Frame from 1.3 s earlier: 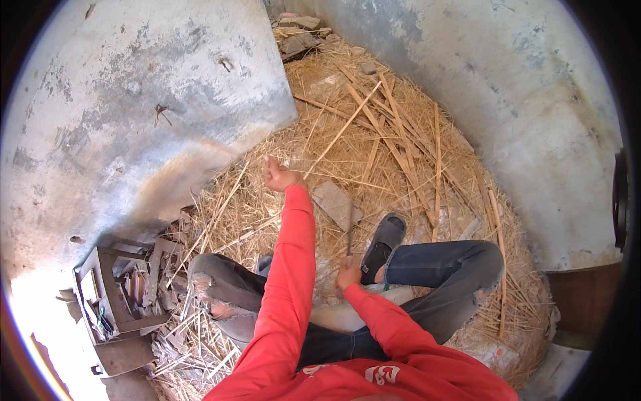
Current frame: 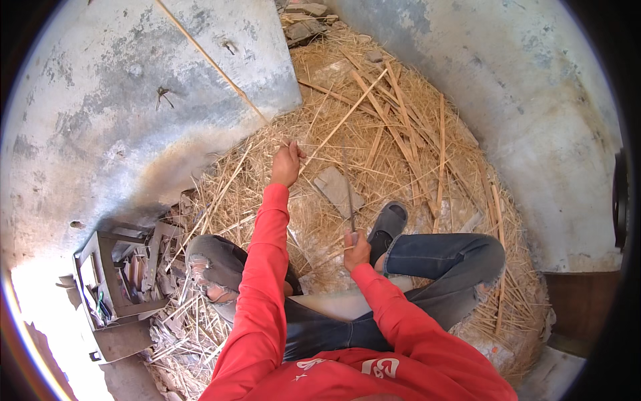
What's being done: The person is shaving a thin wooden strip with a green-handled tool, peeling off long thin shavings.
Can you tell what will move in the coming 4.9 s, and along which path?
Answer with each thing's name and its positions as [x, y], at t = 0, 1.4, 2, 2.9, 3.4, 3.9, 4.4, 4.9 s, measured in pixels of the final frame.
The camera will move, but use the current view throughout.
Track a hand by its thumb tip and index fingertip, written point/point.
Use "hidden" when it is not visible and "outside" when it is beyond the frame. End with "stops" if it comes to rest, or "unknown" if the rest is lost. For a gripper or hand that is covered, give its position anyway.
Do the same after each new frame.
thin wooden strip: [250, 104] [280, 115] [254, 119] [257, 118] [262, 118] [253, 134] [257, 131] [263, 128]
long dark machete: [352, 216] [336, 206] [338, 193] [341, 209] [335, 222] [340, 195] [348, 185] [346, 187]
left hand: [295, 141]/[298, 149] [303, 147]/[308, 156] [299, 150]/[303, 158] [296, 150]/[301, 152] [301, 157]/[306, 148] [297, 164]/[300, 160] [300, 165]/[305, 162] [306, 168]/[312, 165]
right hand: [344, 234]/[350, 236] [344, 230]/[350, 232] [340, 230]/[346, 234] [342, 234]/[347, 241] [337, 242]/[341, 255] [340, 230]/[345, 233] stops

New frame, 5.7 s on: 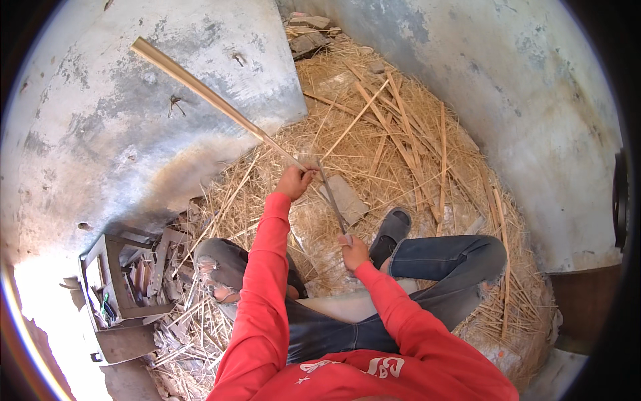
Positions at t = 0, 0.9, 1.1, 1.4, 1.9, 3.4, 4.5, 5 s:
thin wooden strip: [265, 138] [261, 142] [265, 137] [283, 129] [267, 133] [229, 149] [228, 73] [273, 101]
long dark machete: [335, 211] [357, 190] [355, 220] [355, 219] [344, 232] [346, 228] stops
left hand: [307, 174]/[314, 170] [306, 173]/[312, 169] [310, 171]/[316, 168] [319, 169]/[325, 165] [310, 172]/[314, 169] [262, 138]/[257, 131] [237, 81]/[237, 87] [277, 107]/[276, 114]
right hand: [337, 239]/[341, 245] [346, 231]/[348, 236] [351, 237]/[352, 247] [351, 242]/[355, 250] [341, 253]/[349, 261] [344, 250]/[347, 258] stops

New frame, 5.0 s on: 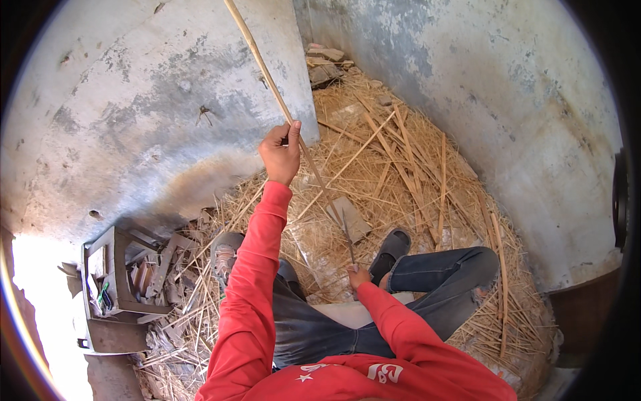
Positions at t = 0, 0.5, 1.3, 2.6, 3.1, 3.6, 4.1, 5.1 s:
thin wooden strip: [290, 120] [290, 130] [299, 130] [288, 140] [311, 130] [301, 132] [293, 130] [291, 133]
long dark machete: [350, 246] [344, 247] [357, 202] [378, 185] [378, 180] [366, 181] [347, 197] [347, 237]
left hand: [293, 125]/[292, 131] [302, 135]/[301, 141] [300, 136]/[309, 153] [293, 140]/[303, 157] [315, 130]/[322, 146] [304, 130]/[313, 146] [297, 130]/[306, 145] [293, 131]/[302, 148]
right hand: [345, 267]/[348, 272] [343, 268]/[348, 271] [364, 238]/[364, 250] [352, 236]/[354, 239] [350, 234]/[350, 243] [365, 215]/[357, 229] [353, 222]/[349, 240] [346, 254]/[345, 258]

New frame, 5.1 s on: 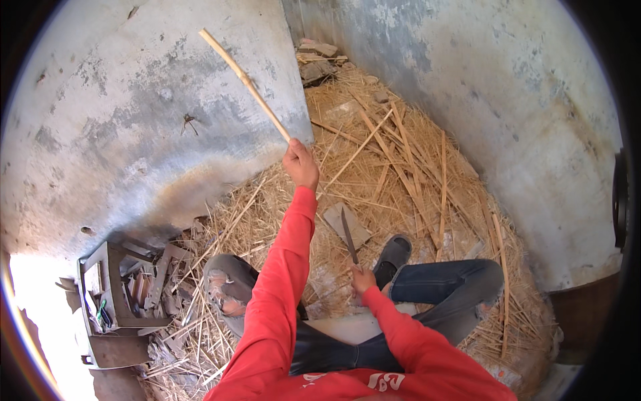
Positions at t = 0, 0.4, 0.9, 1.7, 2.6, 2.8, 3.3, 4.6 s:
thin wooden strip: [288, 139] [278, 144] [287, 142] [299, 138] [287, 152] [308, 145] [313, 139] [301, 145]
long dark machete: [351, 246] [346, 237] [364, 199] [347, 242] [380, 199] [349, 244] [345, 238] [365, 220]
left hand: [291, 138]/[302, 156] [280, 141]/[294, 158] [291, 141]/[302, 159] [298, 138]/[312, 158] [292, 148]/[305, 165] [311, 145]/[321, 162] [314, 139]/[324, 157] [306, 143]/[316, 162]
right hand: [349, 263]/[348, 268] [345, 257]/[349, 265] [351, 243]/[347, 252] [352, 261]/[351, 275] [372, 240]/[365, 253] [357, 261]/[353, 270] [353, 259]/[352, 271] [350, 259]/[352, 268]

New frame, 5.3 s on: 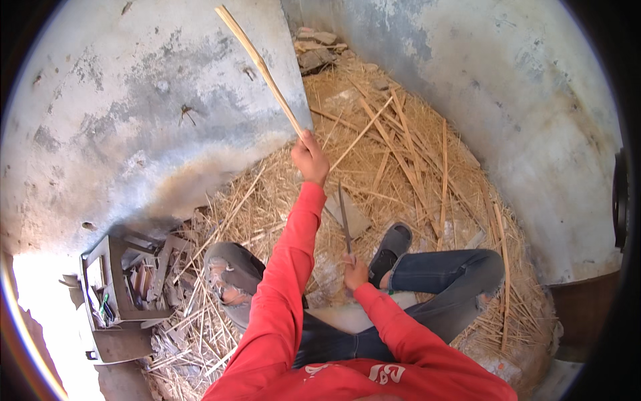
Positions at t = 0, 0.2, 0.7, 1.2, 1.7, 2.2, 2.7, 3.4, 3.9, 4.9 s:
thin wooden strip: [299, 131] [295, 134] [294, 134] [281, 137] [265, 143] [277, 137] [262, 120] [260, 120] [271, 112] [259, 142]
long dark machete: [347, 231] [346, 232] [333, 216] [325, 209] [334, 210] [348, 208] [346, 207] [364, 161] [366, 170] [530, 189]
left hand: [303, 130]/[313, 151] [300, 132]/[309, 152] [297, 133]/[309, 153] [284, 135]/[297, 152] [268, 142]/[285, 155] [283, 138]/[293, 132] [237, 74]/[229, 59] [221, 54]/[224, 52] [239, 44]/[243, 48] [248, 105]/[233, 97]
right hand: [344, 256]/[348, 260] [343, 255]/[347, 259] [334, 252]/[333, 254] [326, 245]/[325, 245] [335, 245]/[335, 243] [351, 236]/[351, 248] [353, 240]/[354, 253] [375, 210]/[367, 231] [379, 224]/[367, 242] [516, 234]/[514, 236]

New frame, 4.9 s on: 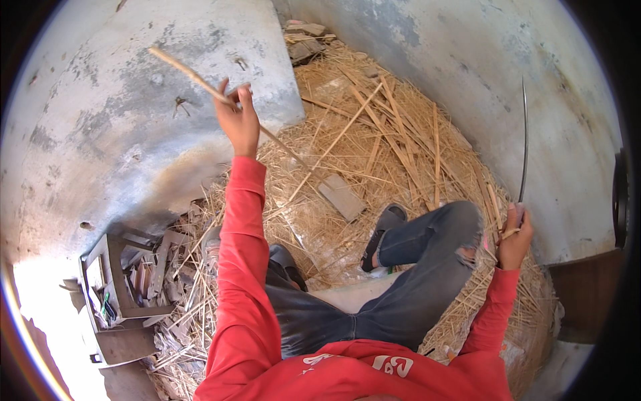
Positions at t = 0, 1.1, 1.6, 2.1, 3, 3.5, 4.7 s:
thin wooden strip: [256, 124] [206, 110] [287, 105] [243, 139] [307, 130] [285, 126] [338, 147]
long dark machete: [524, 165] [454, 261] [454, 261] hidden hidden hidden hidden
green-handled utility knife: hidden hidden hidden hidden [312, 105] [297, 155] hidden
left hand: [246, 89]/[230, 83] [210, 107]/[215, 98] [285, 115]/[291, 107] [237, 154]/[259, 138] [299, 203]/[304, 189] [282, 184]/[284, 177] [280, 246]/[287, 235]
right hand: [512, 207]/[510, 210] [424, 243]/[426, 244] [386, 272]/[393, 268] [430, 231]/[432, 230] [291, 114]/[299, 122] [289, 162]/[302, 163] [440, 72]/[448, 92]

